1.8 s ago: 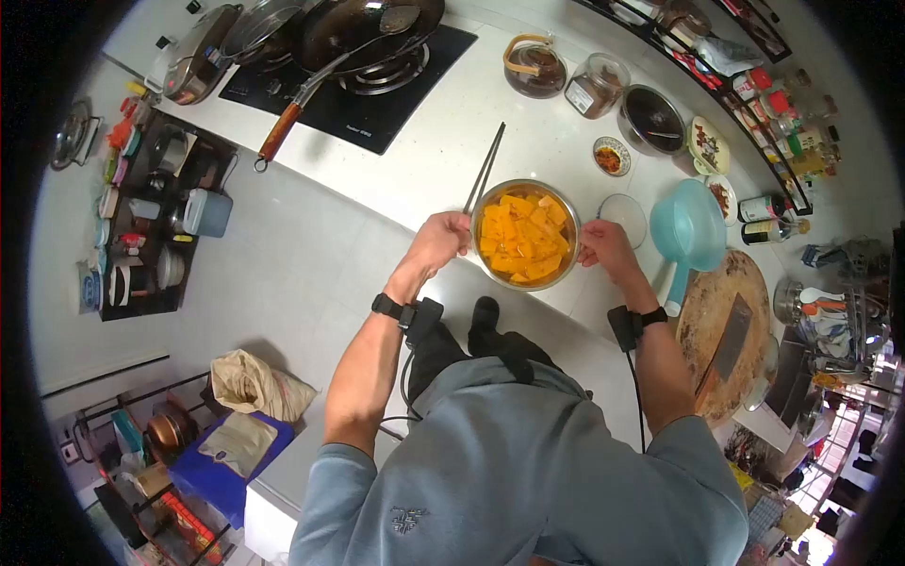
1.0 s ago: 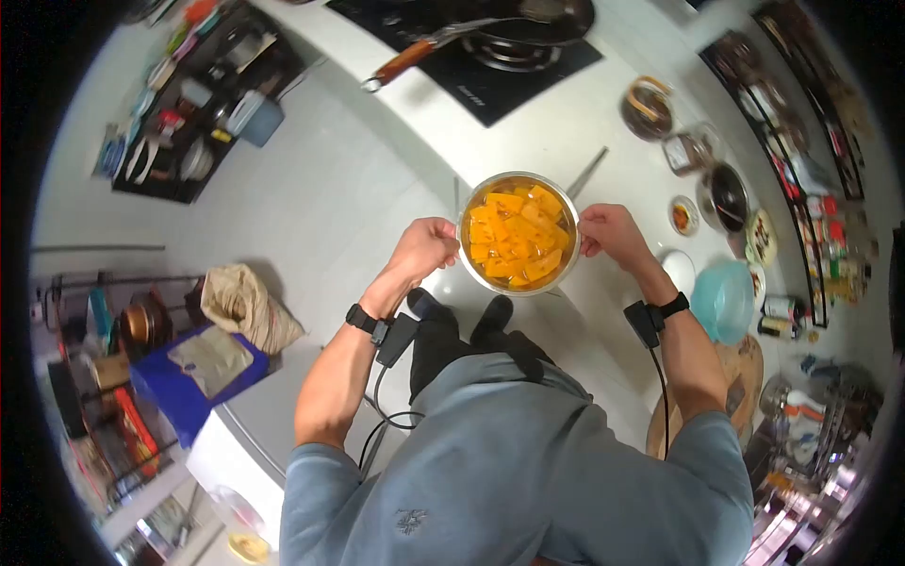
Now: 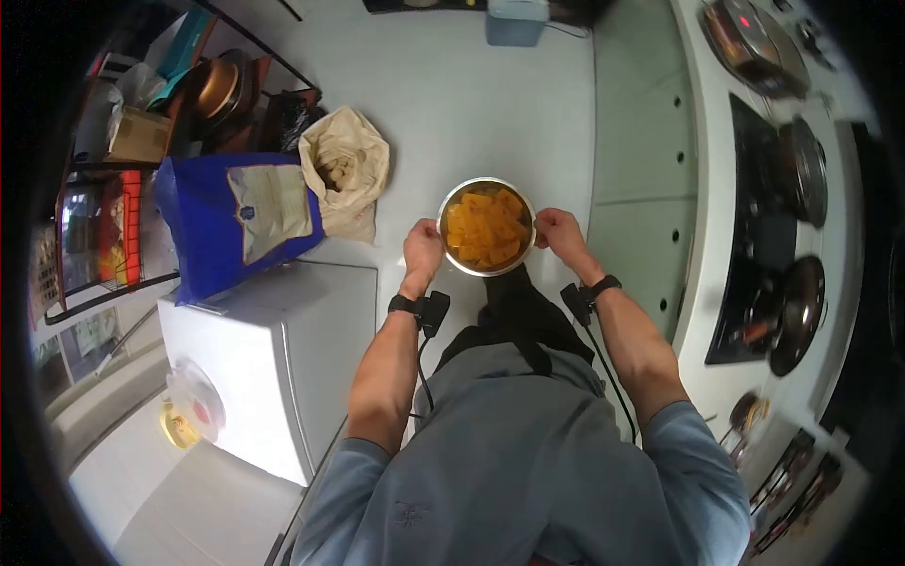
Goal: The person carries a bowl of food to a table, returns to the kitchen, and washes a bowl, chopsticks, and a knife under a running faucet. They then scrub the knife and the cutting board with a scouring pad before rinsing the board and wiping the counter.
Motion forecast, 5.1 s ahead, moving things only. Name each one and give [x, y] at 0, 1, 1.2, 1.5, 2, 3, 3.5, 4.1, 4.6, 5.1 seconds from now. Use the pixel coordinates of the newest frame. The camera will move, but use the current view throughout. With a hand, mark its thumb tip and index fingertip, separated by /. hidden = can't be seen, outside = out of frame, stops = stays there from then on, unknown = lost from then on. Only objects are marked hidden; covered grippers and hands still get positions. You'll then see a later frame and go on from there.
steel bowl of pumpkin pieces: [485, 226] outside outside outside outside [191, 18] [160, 35] [138, 47] [122, 64] [110, 80]
left hand: [434, 231]/[438, 229] [302, 20]/[303, 22] [287, 11]/[287, 13] outside/[271, 3] [241, 4]/[241, 9] [183, 31]/[183, 34] [150, 49]/[152, 50] [131, 58]/[132, 60] [117, 76]/[118, 77] [106, 90]/[107, 91]
right hand: [537, 220]/[533, 224] outside outside outside outside [196, 5]/[198, 6] [167, 22]/[168, 22] [142, 36]/[144, 36] [126, 53]/[127, 54] [113, 70]/[114, 70]

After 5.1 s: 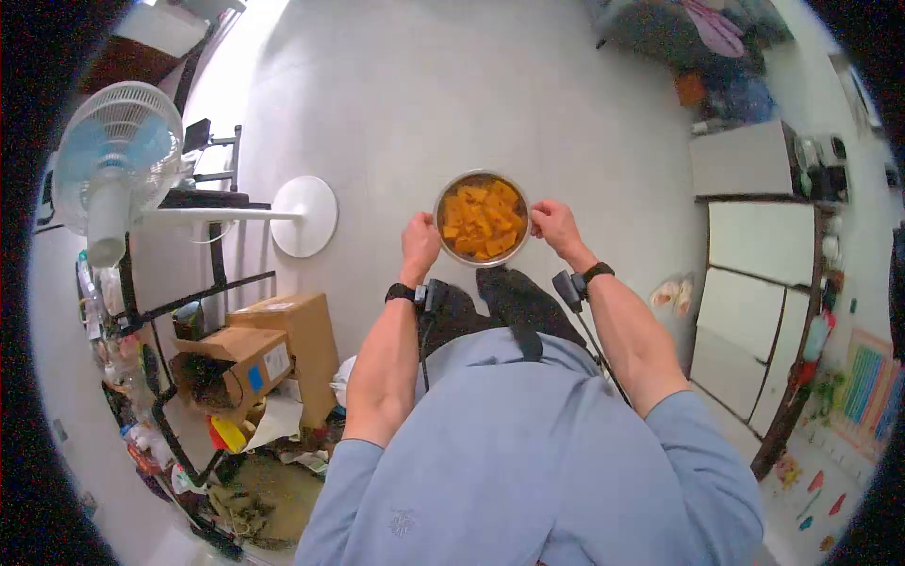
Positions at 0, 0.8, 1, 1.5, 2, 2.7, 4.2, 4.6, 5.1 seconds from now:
steel bowl of pumpkin pieces: [481, 218] outside outside outside outside outside outside outside hidden
left hand: [430, 223]/[430, 220] outside outside outside outside outside outside outside outside
right hand: [532, 209]/[530, 213] outside outside outside outside outside outside outside outside

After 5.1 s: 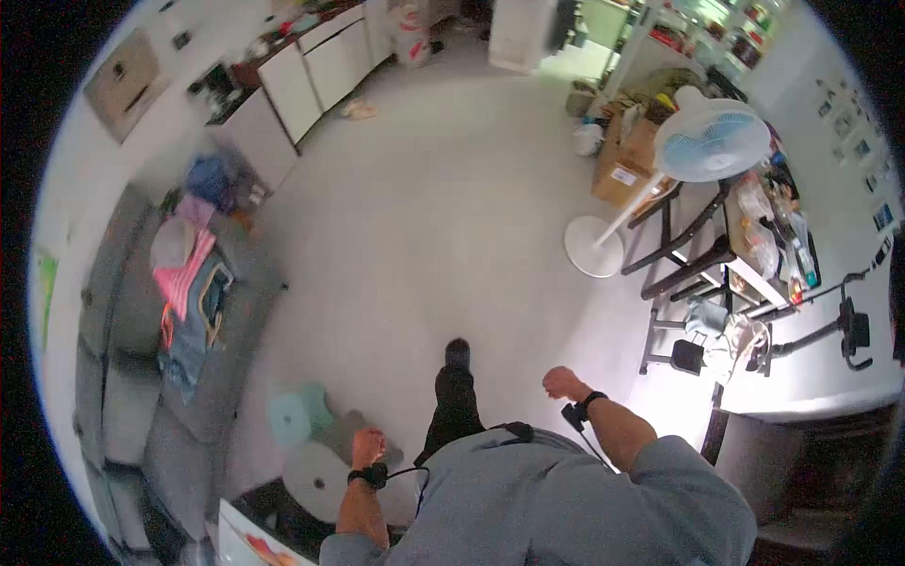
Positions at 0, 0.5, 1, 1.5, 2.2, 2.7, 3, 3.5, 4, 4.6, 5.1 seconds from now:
left hand: [384, 432]/[383, 436] [421, 242]/[420, 244] [444, 135]/[443, 135] [437, 87]/[438, 85] [532, 31]/[531, 34] [531, 27]/[529, 28] [548, 15]/[547, 17] [568, 12]/[567, 14] [579, 8]/[579, 9] [598, 6]/[597, 7] [605, 8]/[605, 9]
right hand: [549, 395]/[549, 390] [541, 251]/[543, 249] [550, 199]/[553, 200] [536, 86]/[537, 89] [576, 71]/[576, 72] [584, 52]/[585, 53] [584, 32]/[584, 34] [590, 26]/[590, 29] [595, 18]/[594, 20] [609, 17]/[609, 19] [625, 18]/[625, 19]

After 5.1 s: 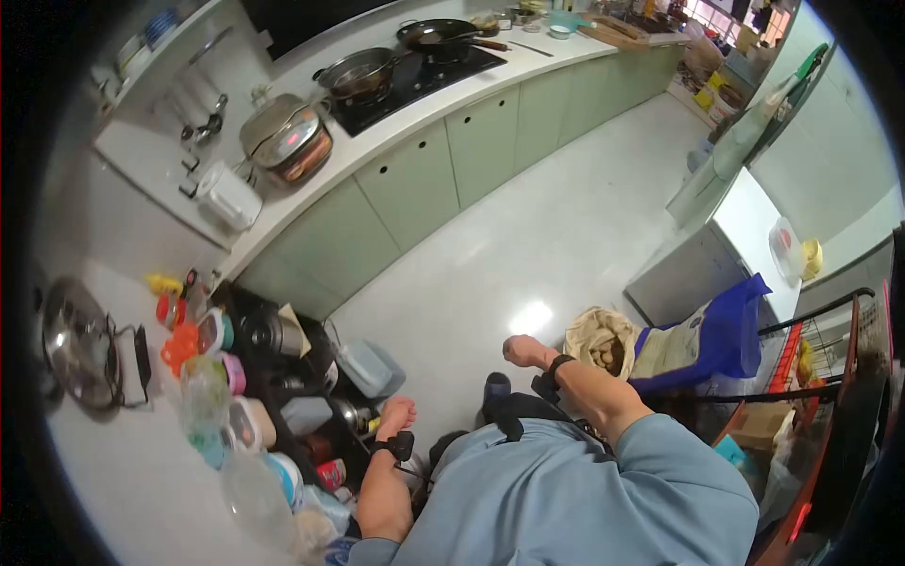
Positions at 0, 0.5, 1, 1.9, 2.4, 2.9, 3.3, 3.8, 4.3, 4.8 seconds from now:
pair of dark chopsticks: [530, 48] [530, 48] [530, 48] [530, 48] [526, 45] [529, 27] [547, 31] [591, 35] [647, 36] [652, 25]
left hand: [411, 403]/[414, 406] [442, 280]/[442, 285] [512, 135]/[511, 141] [545, 55]/[545, 58] [537, 37]/[539, 41] [540, 21]/[539, 25] [560, 29]/[559, 32] [605, 35]/[604, 39] [655, 38]/[653, 42] [659, 29]/[660, 31]
right hand: [506, 355]/[506, 354] [580, 274]/[580, 278] [598, 188]/[599, 195] [558, 46]/[558, 46] [544, 48]/[545, 48] [556, 37]/[557, 37] [568, 35]/[568, 36] [606, 41]/[605, 44] [653, 42]/[652, 45] [667, 47]/[667, 50]

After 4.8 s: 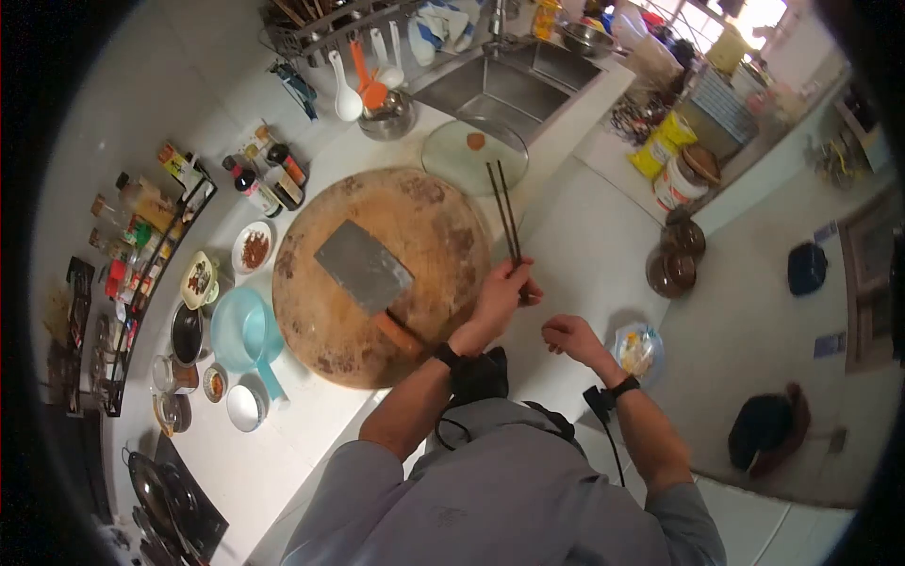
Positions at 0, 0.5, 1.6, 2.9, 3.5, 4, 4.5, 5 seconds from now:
pair of dark chopsticks: [506, 219] [437, 155] [393, 184] [467, 116] [500, 98] [514, 113] [523, 100] [523, 100]
glass pot lid with brown knob: [475, 156] [475, 156] [475, 156] [475, 156] [477, 146] [477, 147] [478, 147] [530, 90]
left hand: [525, 267]/[531, 266] [478, 176]/[478, 181] [422, 187]/[435, 190] [507, 125]/[505, 129] [490, 113]/[483, 110] [487, 120]/[476, 115] [485, 126]/[476, 122] [532, 80]/[518, 76]
right hand: [545, 334]/[544, 336] [539, 208]/[540, 213] [444, 176]/[446, 181] [482, 112]/[487, 119] [511, 100]/[517, 104] [528, 107]/[532, 109] [535, 106]/[534, 108] [572, 81]/[571, 88]

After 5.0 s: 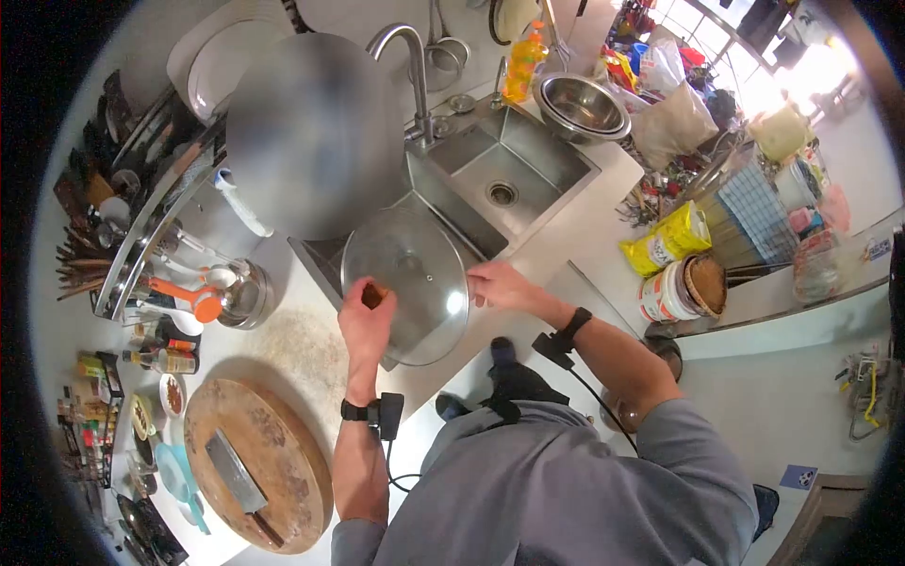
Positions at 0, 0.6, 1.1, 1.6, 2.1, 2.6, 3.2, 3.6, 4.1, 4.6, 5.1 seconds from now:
glass pot lid with brown knob: [404, 286] [506, 155] [518, 156] [504, 196] [506, 190] [506, 190] [506, 190] hidden hidden hidden hidden
brown wooden chopsticks: hidden hidden hidden hidden hidden hidden hidden hidden hidden [76, 287] [51, 290]
left hand: [387, 297]/[370, 283] [499, 152]/[487, 150] [517, 150]/[504, 148] [502, 194]/[491, 187] [507, 176]/[493, 181] [436, 288]/[435, 289] [394, 472]/[390, 468] [334, 457]/[330, 453] [291, 434]/[288, 427] [216, 425]/[223, 427] [172, 410]/[172, 405]
right hand: [467, 288]/[467, 294] [572, 159]/[575, 174] [612, 179]/[609, 189] [627, 197]/[625, 205] [604, 177]/[602, 186] [504, 230]/[504, 234] [390, 378]/[391, 374] [251, 349]/[255, 344] [131, 298]/[133, 288] [57, 284]/[58, 266] unknown

